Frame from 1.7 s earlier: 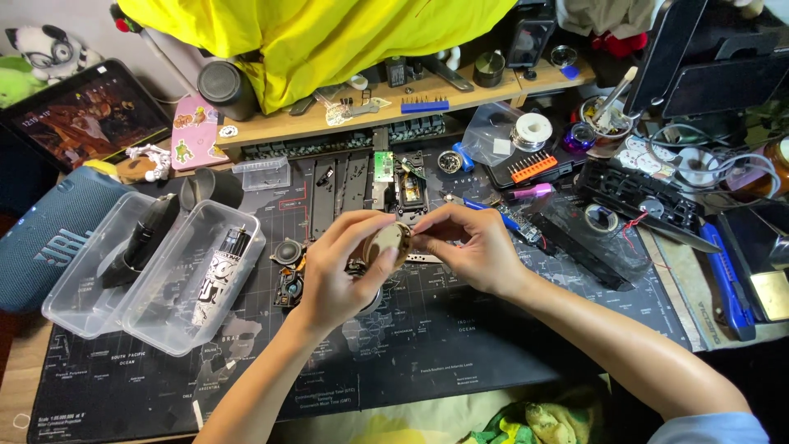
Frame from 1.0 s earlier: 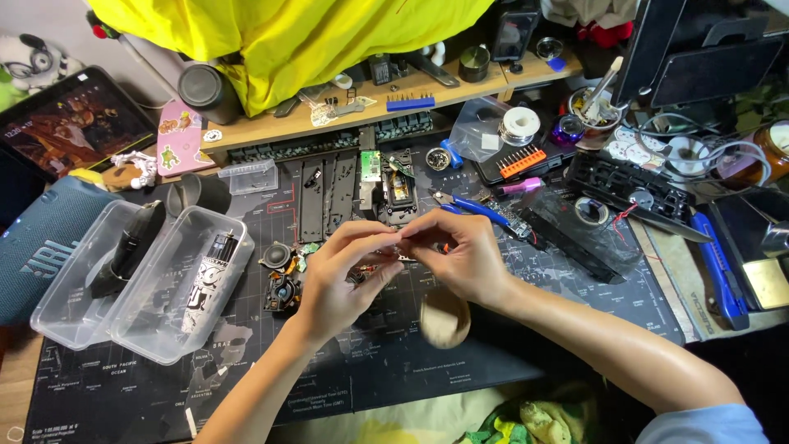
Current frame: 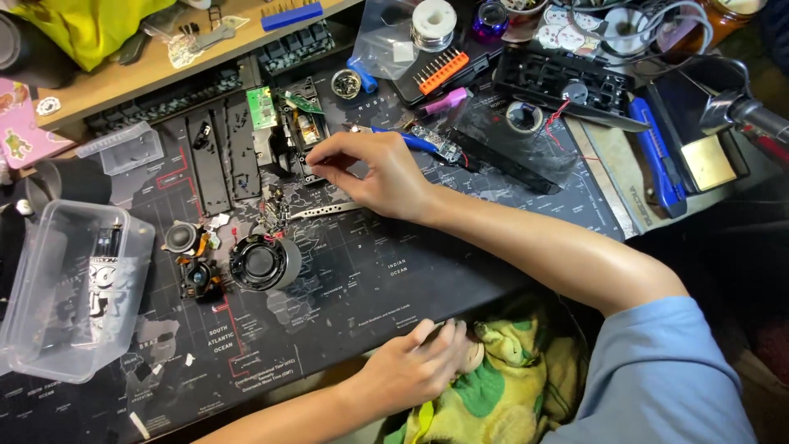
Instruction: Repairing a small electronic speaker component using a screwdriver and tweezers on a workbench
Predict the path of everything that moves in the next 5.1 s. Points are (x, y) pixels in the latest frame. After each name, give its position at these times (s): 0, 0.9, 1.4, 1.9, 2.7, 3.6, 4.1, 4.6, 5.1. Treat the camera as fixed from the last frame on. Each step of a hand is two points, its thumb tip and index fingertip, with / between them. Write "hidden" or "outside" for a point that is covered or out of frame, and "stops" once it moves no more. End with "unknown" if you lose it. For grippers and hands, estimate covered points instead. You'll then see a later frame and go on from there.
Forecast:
round tan speaker cap: (470, 355) (342, 231) (312, 224) (277, 229) (293, 244) (312, 248) (313, 246) (305, 245) (309, 189)
left hand: (456, 358)/(463, 336) (321, 227)/(340, 232) (338, 262)/(311, 190) (267, 249)/(302, 188) (298, 264)/(307, 192) (315, 260)/(312, 194) (317, 257)/(313, 193) (299, 249)/(299, 186) (220, 235)/(229, 174)
right hand: (313, 170)/(309, 164) (306, 191)/(309, 177) (316, 170)/(321, 162) (316, 183)/(312, 164) (296, 211)/(297, 207) (317, 218)/(315, 208) (316, 217)/(321, 210) (313, 214)/(308, 205) (325, 160)/(319, 155)

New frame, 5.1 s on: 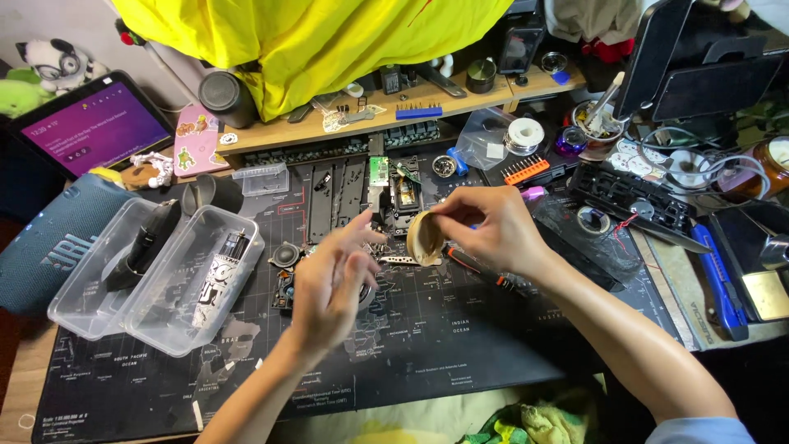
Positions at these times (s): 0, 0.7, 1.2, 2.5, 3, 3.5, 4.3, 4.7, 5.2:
round tan speaker cap: (425, 238) (392, 254) (394, 251) (407, 238) (402, 240) (397, 240) (400, 244) (405, 268) (407, 279)
small round circuit board with wires: (370, 242) (372, 245) (377, 245) (393, 249) (392, 247) (390, 247) (389, 246) (395, 246) (397, 246)
round black speaker body: (355, 286) (355, 286) (358, 282) (366, 267) (364, 266) (364, 266) (363, 265) (364, 273) (364, 277)
left hand: (360, 256)/(369, 214) (384, 257)/(375, 224) (380, 243)/(384, 219) (384, 275)/(387, 226) (384, 273)/(386, 229) (386, 272)/(384, 228) (383, 273)/(384, 223) (380, 273)/(389, 252) (376, 267)/(379, 263)
right hand: (436, 220)/(432, 215) (408, 240)/(410, 233) (403, 240)/(409, 237) (418, 240)/(419, 232) (418, 242)/(408, 229) (414, 231)/(404, 229) (413, 246)/(413, 231) (421, 259)/(413, 251) (427, 266)/(419, 262)

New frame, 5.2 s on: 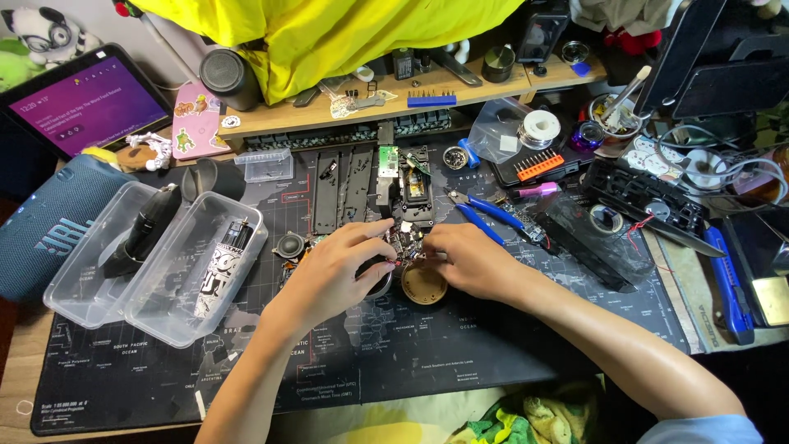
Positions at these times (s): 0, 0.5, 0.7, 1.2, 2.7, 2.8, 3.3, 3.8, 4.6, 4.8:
left hand: (385, 265)/(389, 261) (388, 256)/(392, 256) (390, 255)/(392, 258) (390, 256)/(389, 262) (387, 259)/(382, 264) (390, 257)/(384, 259) (390, 254)/(388, 257) (377, 228)/(384, 217) (384, 231)/(393, 230) (384, 233)/(393, 231)
right hand: (435, 263)/(427, 258) (396, 270)/(391, 209) (399, 263)/(391, 208) (401, 263)/(392, 221) (418, 253)/(401, 227) (413, 254)/(396, 223) (417, 254)/(403, 214) (414, 254)/(407, 203) (414, 257)/(400, 212) (416, 256)/(400, 210)

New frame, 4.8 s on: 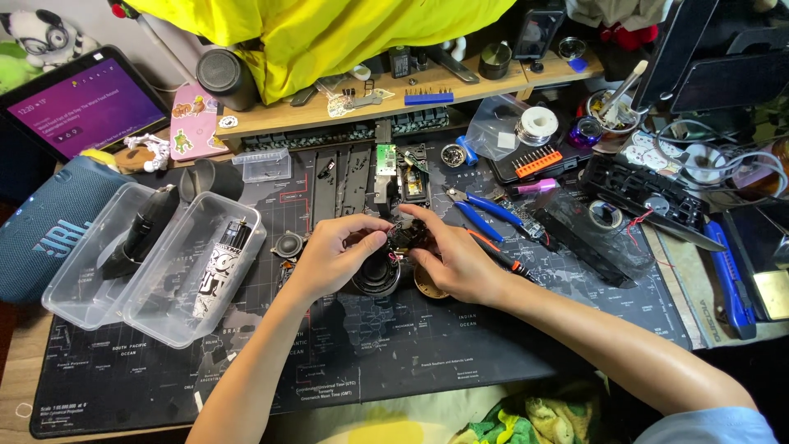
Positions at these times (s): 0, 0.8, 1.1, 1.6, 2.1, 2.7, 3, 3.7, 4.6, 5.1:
small round circuit board with wires: (404, 236) (409, 237) (408, 236) (404, 230) (405, 243) (416, 258) (415, 262) (409, 256) stops
left hand: (382, 231)/(392, 228) (386, 237)/(397, 235) (385, 234)/(396, 235) (378, 227)/(391, 225) (383, 235)/(395, 234) (395, 247)/(409, 242) (393, 251)/(406, 240) stops
right hand: (415, 253)/(399, 207) (416, 256)/(399, 209) (419, 254)/(403, 209) (422, 243)/(428, 240) (422, 256)/(428, 244) (445, 252)/(415, 246) (425, 214)/(418, 210) (421, 239)/(414, 238) (417, 242)/(414, 244) (418, 244)/(411, 245)

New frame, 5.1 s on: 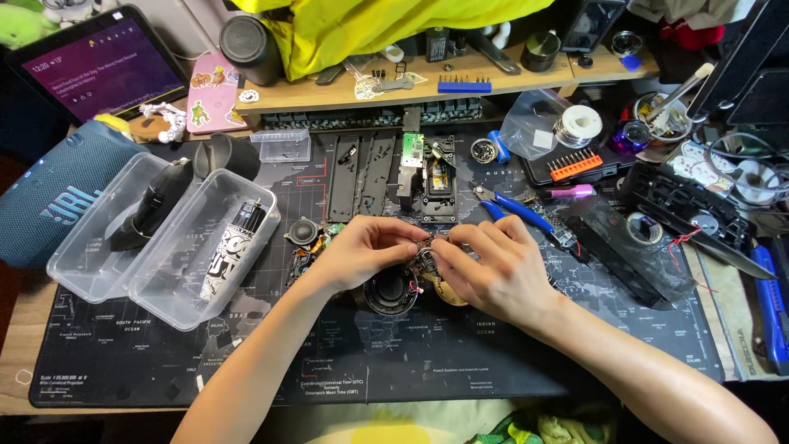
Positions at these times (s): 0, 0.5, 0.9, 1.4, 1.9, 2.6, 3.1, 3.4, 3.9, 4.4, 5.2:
small round circuit board with wires: (428, 258) (427, 258) (428, 260) (430, 260) (429, 259) (426, 252) (424, 243) stops
left hand: (417, 251)/(427, 236) (417, 249)/(428, 234) (418, 249)/(429, 235) (417, 248)/(427, 232) (417, 249)/(426, 234) (413, 248)/(425, 232) (407, 249)/(429, 211) stops
right hand: (445, 246)/(437, 246) (445, 243)/(438, 245) (443, 245)/(435, 248) (445, 244)/(441, 245) (440, 244)/(436, 249) (438, 252)/(441, 250) (446, 247)/(438, 253) (445, 247)/(438, 253) (433, 249)/(441, 256) stops

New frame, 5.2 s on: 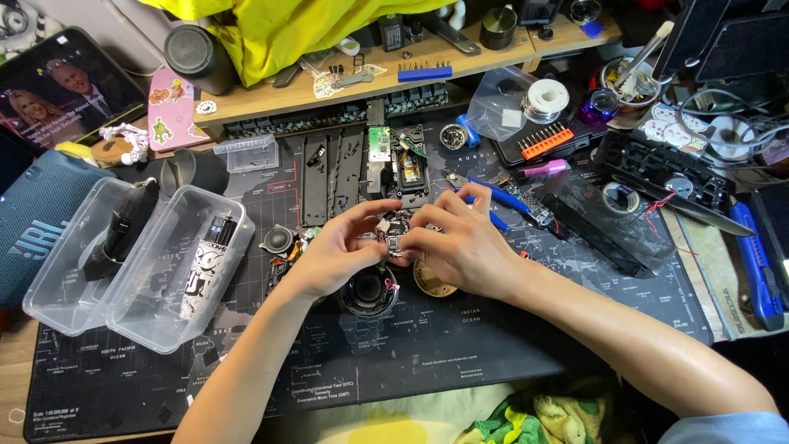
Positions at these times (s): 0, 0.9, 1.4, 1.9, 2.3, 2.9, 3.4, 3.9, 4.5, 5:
small round circuit board with wires: (396, 236) (400, 232) (404, 231) (406, 235) (407, 237) (407, 239) (411, 246) (411, 249) (413, 249) (412, 240)
left hand: (382, 253)/(396, 202) (389, 251)/(402, 198) (376, 239)/(380, 224) (388, 258)/(387, 260) (391, 259)/(384, 260) (391, 257)/(387, 261) (398, 254)/(395, 259) (401, 260)/(394, 265) (396, 254)/(394, 261) (397, 246)/(393, 246)
right hand: (404, 244)/(412, 248) (411, 235)/(416, 201) (409, 243)/(424, 239) (407, 250)/(433, 246) (408, 252)/(437, 253) (405, 256)/(434, 257) (408, 255)/(434, 268) (410, 256)/(434, 269) (412, 256)/(434, 271) (409, 250)/(434, 259)

